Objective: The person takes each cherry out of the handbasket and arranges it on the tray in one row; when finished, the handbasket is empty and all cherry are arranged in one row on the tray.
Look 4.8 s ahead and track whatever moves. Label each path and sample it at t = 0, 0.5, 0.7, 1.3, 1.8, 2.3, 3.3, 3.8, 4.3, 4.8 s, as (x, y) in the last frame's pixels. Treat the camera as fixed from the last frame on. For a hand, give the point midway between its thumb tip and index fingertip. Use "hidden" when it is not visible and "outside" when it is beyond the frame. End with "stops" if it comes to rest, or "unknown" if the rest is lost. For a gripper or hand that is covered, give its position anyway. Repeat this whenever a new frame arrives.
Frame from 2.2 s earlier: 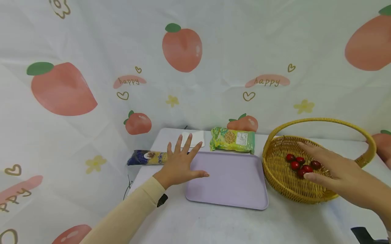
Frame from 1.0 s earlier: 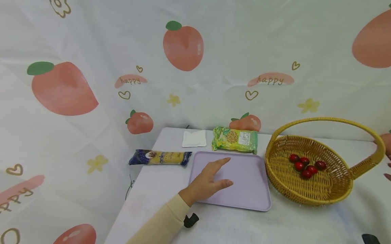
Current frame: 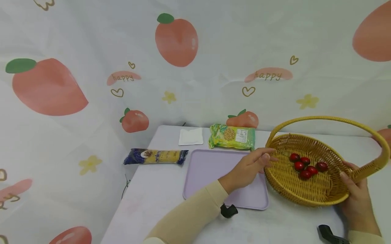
dark red cherry: (294, 157) (294, 157) (294, 157) (294, 157) (295, 160) (296, 162) (300, 154) (294, 155) (272, 162) (252, 166)
left hand: (272, 154) (299, 143) (304, 140) (302, 140) (303, 155) (299, 164) (308, 151) (299, 154) (274, 164) (254, 169)

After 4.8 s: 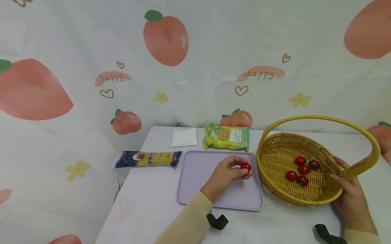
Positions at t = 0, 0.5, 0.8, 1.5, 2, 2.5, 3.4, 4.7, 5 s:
dark red cherry: (246, 167) (246, 175) (248, 178) (254, 180) stops
left hand: (248, 169) (249, 178) (251, 179) (257, 183) (257, 183) (252, 172) (261, 157) (305, 164) (301, 174)

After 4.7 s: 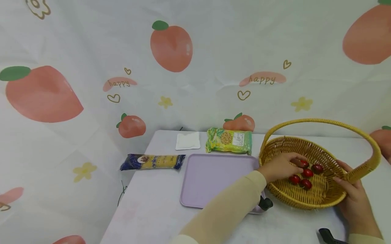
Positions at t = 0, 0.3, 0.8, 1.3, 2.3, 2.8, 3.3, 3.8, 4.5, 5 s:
red cherry: (294, 180) (294, 180) (298, 178) (301, 166) (281, 167) (253, 169) (240, 173) (244, 176) (247, 181) (247, 181)
left hand: (307, 167) (304, 177) (300, 181) (305, 168) (287, 170) (258, 171) (242, 176) (246, 179) (250, 184) (250, 184)

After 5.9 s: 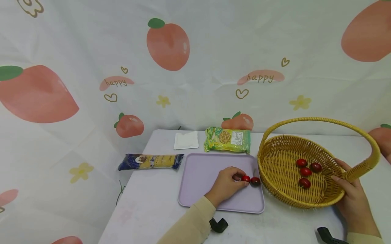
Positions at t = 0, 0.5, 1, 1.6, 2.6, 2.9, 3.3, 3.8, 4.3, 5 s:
red cherry: (304, 183) (304, 183) (304, 183) (304, 183) (304, 183) (304, 183) (306, 186) (311, 175) (308, 169) (273, 165)
left hand: (246, 182) (243, 170) (249, 165) (280, 162) (322, 175) (317, 186) (312, 192) (316, 179) (315, 173) (280, 167)

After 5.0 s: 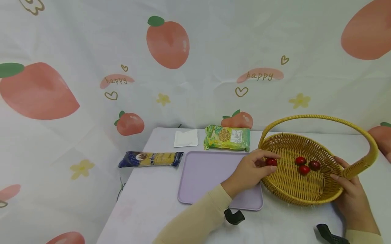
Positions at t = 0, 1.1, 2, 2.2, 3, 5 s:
red cherry: (271, 162) (231, 171) (236, 176) stops
left hand: (278, 165) (234, 173) (237, 177) (237, 177) (236, 177) (238, 159)

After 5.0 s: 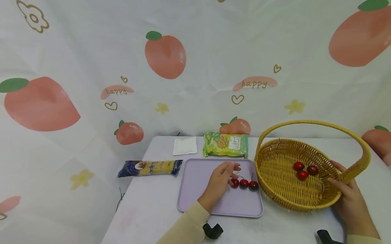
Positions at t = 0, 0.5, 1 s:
left hand: (237, 166) (265, 153) (290, 150)

